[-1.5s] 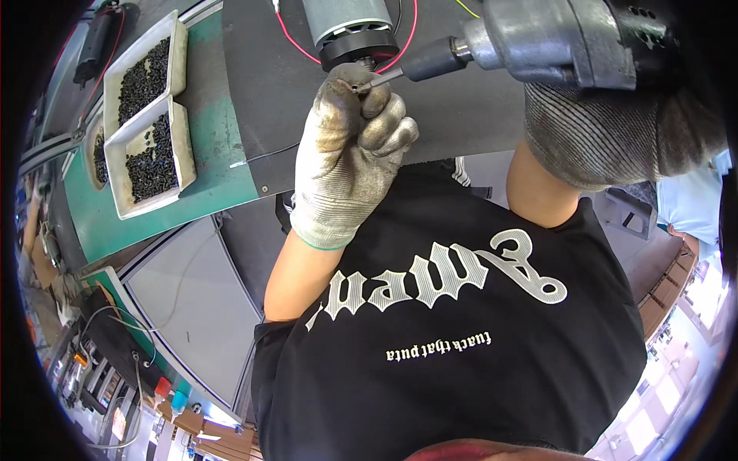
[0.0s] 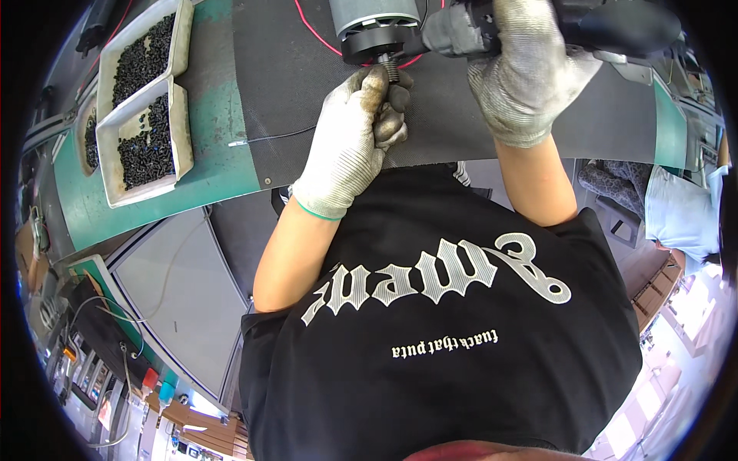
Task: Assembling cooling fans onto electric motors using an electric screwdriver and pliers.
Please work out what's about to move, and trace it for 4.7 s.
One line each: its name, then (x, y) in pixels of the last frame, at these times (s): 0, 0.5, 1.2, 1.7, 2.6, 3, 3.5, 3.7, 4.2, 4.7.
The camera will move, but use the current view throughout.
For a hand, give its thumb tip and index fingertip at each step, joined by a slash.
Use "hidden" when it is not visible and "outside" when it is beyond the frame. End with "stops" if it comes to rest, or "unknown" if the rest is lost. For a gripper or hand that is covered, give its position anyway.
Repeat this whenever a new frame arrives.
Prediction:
electric screwdriver: (507, 28) (641, 41) outside stops
gray electric motor with black fan and wires: (374, 12) outside outside stops
left hand: (378, 67)/(405, 82) (387, 77)/(385, 94) (90, 179)/(90, 186) (89, 150)/(87, 150) (78, 155)/(80, 153) (90, 149)/(87, 151) (91, 146)/(92, 145) (83, 139)/(84, 139) (97, 114)/(93, 121) outside

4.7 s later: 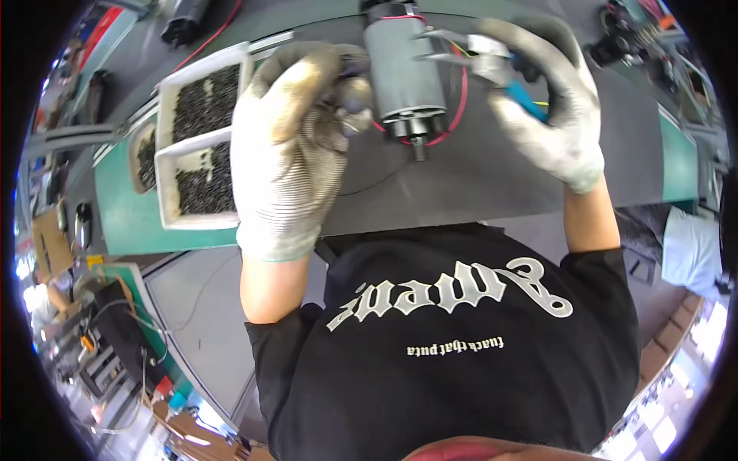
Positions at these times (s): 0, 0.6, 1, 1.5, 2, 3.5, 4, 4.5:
gray electric motor with black fan and wires: (405, 65) (405, 65) (405, 65) (405, 65) (405, 65) (444, 122) (454, 134) (479, 0)
blue-handled pliers: (494, 62) (489, 74) (488, 68) (481, 54) (476, 55) (561, 132) (559, 74) hidden
small black retaining ring: hidden (404, 79) (401, 73) (398, 61) (403, 51) hidden hidden hidden
left hand: (277, 65)/(305, 50) (372, 68)/(379, 56) (375, 64)/(380, 54) (351, 53)/(357, 38) (363, 23)/(375, 35) (484, 200)/(463, 113) (493, 196)/(465, 58) (454, 94)/(422, 64)
right hand: (510, 80)/(505, 25) (531, 111)/(491, 19) (531, 107)/(488, 18) (519, 88)/(485, 13) (488, 68)/(494, 11) (621, 120)/(565, 28) (498, 130)/(505, 85) (481, 15)/(463, 9)

